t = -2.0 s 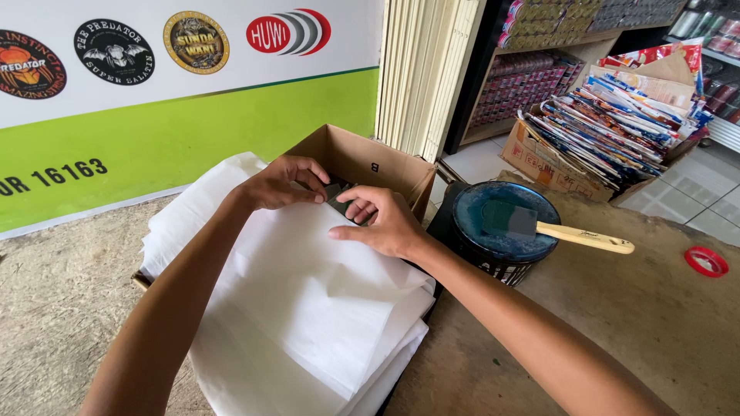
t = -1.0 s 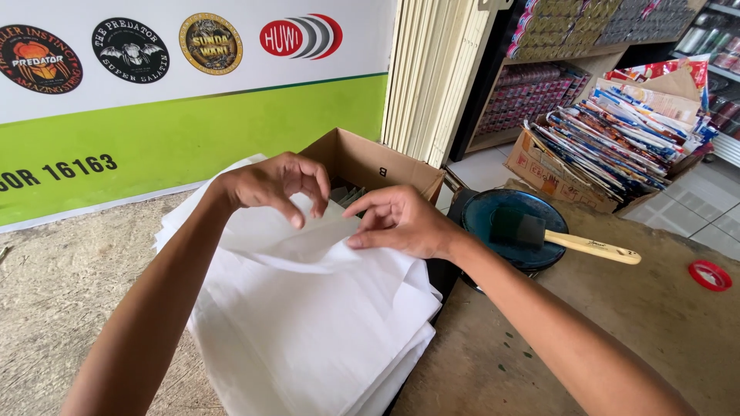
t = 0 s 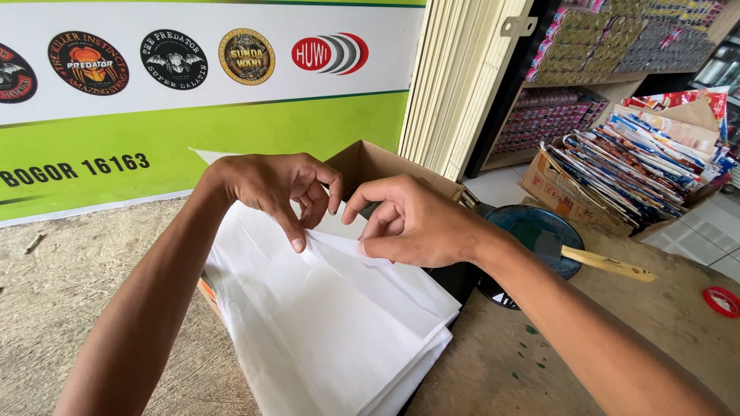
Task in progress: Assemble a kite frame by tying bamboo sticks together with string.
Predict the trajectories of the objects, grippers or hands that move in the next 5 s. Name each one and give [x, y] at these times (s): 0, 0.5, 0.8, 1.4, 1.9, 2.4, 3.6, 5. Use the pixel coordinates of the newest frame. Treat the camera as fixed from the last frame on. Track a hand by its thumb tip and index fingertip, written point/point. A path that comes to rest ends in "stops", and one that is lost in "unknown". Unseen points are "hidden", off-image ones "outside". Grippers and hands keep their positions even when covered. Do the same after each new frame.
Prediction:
thin white paper sheet: [341, 257] [333, 260] [320, 282] [361, 235] [380, 207] [388, 204] [418, 185] outside
left hand: [300, 253]/[332, 217] [286, 245]/[317, 210] [274, 265]/[309, 234] [291, 208]/[313, 190] [334, 152]/[334, 117] [327, 194]/[343, 177] [341, 231]/[354, 219] outside
right hand: [369, 249]/[344, 228] [358, 259]/[330, 232] [338, 286]/[321, 264] [382, 220]/[363, 195] [403, 167]/[395, 143] [370, 144]/[374, 114] [431, 48]/[452, 14] outside

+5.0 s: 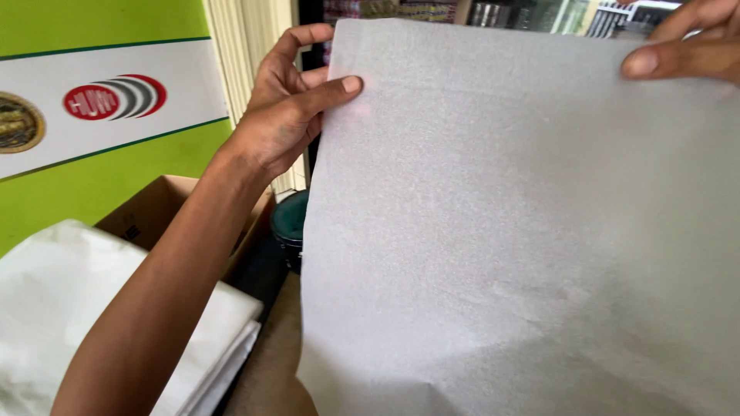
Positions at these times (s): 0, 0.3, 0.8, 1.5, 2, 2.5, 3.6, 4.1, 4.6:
thin white paper sheet: [520, 248] [506, 264] [481, 267] [480, 285] [470, 293] [467, 281] [475, 280] [471, 288] [490, 301]
left hand: [358, 83]/[334, 38] [389, 99]/[369, 71] [382, 124]/[369, 102] [413, 149]/[415, 121] [412, 147]/[400, 115] [407, 140]/[398, 123] unknown
right hand: [624, 66]/[642, 59] [616, 156]/[601, 107] [632, 210]/[600, 173] [623, 223]/[605, 190] [624, 236]/[611, 204] [618, 221]/[613, 189] [625, 235]/[613, 209] [602, 225]/[611, 191] [615, 233]/[632, 196]

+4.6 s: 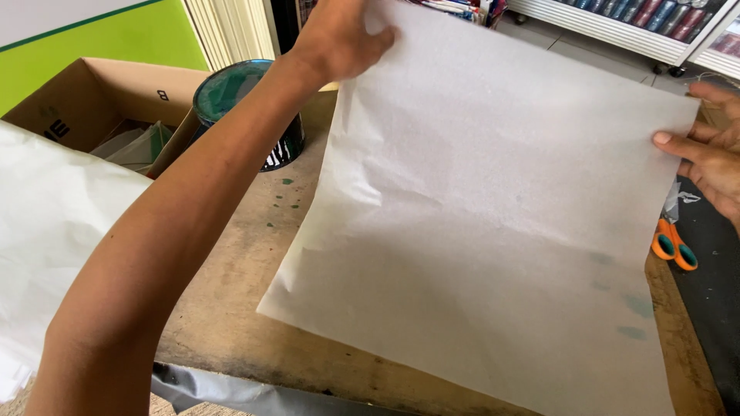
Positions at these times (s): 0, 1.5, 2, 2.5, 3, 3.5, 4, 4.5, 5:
thin white paper sheet: [486, 220] [442, 251] [432, 255] [439, 252] [438, 257] [436, 252] [436, 249] [430, 247] [425, 236]
right hand: [652, 138]/[687, 89] [570, 171]/[582, 116] [565, 170]/[577, 122] [566, 173]/[587, 125] [458, 184]/[454, 151] [451, 230]/[459, 172] [450, 247]/[453, 180] [449, 243]/[453, 184] [464, 226]/[468, 172]

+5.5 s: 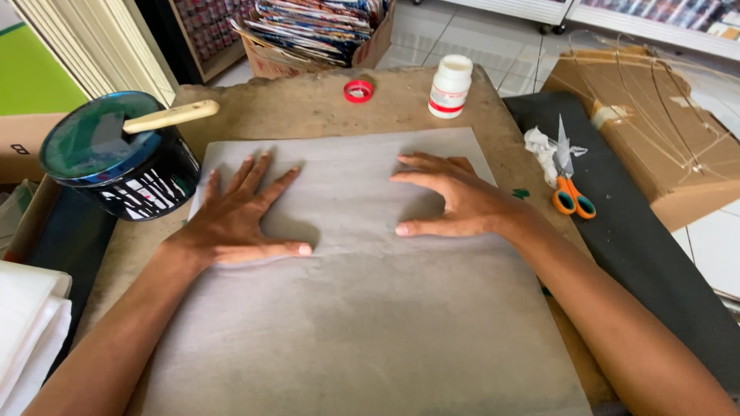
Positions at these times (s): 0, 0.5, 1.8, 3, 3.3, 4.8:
right hand: [396, 238]/[392, 180] [397, 217]/[393, 170] [395, 235]/[389, 179] [389, 234]/[388, 173] [389, 234]/[387, 173] [389, 232]/[379, 160]

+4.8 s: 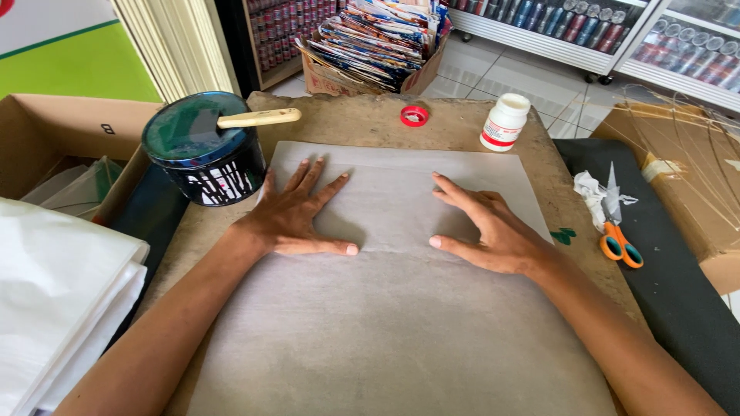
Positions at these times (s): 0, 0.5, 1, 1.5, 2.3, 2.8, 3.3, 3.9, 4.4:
left hand: [362, 254]/[348, 178] [363, 249]/[345, 178] [364, 250]/[344, 177] [370, 251]/[355, 180] [379, 253]/[366, 184] [398, 242]/[393, 191] [447, 226]/[434, 202] [521, 212]/[510, 189] [559, 201]/[561, 195]
right hand: [436, 246]/[435, 178] [441, 244]/[439, 177] [439, 244]/[436, 178] [439, 244]/[435, 181] [450, 216]/[442, 187] [461, 201]/[460, 193] [489, 178]/[497, 186] [553, 175]/[555, 176] [592, 175]/[593, 184]

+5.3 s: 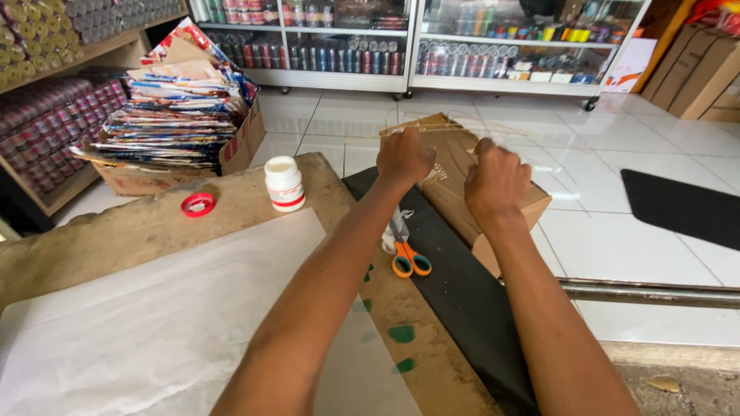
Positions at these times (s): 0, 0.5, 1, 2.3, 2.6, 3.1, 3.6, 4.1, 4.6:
bamboo and string kite frame: [453, 150] [451, 150] [438, 152] [426, 147] [424, 140] [442, 119] [376, 103] [216, 191] [76, 225]
left hand: [432, 154]/[421, 154] [425, 152]/[419, 154] [405, 145]/[406, 141] [395, 138]/[397, 135] [396, 134]/[397, 133] [384, 114]/[389, 113] [302, 106]/[310, 105] [121, 158]/[134, 159] outside
right hand: [475, 169]/[479, 158] [472, 185]/[468, 172] [452, 184]/[452, 171] [444, 175]/[444, 176] [434, 184]/[438, 183] [443, 166]/[443, 161] [427, 135]/[420, 126] [276, 177]/[268, 132] [177, 196]/[187, 151]

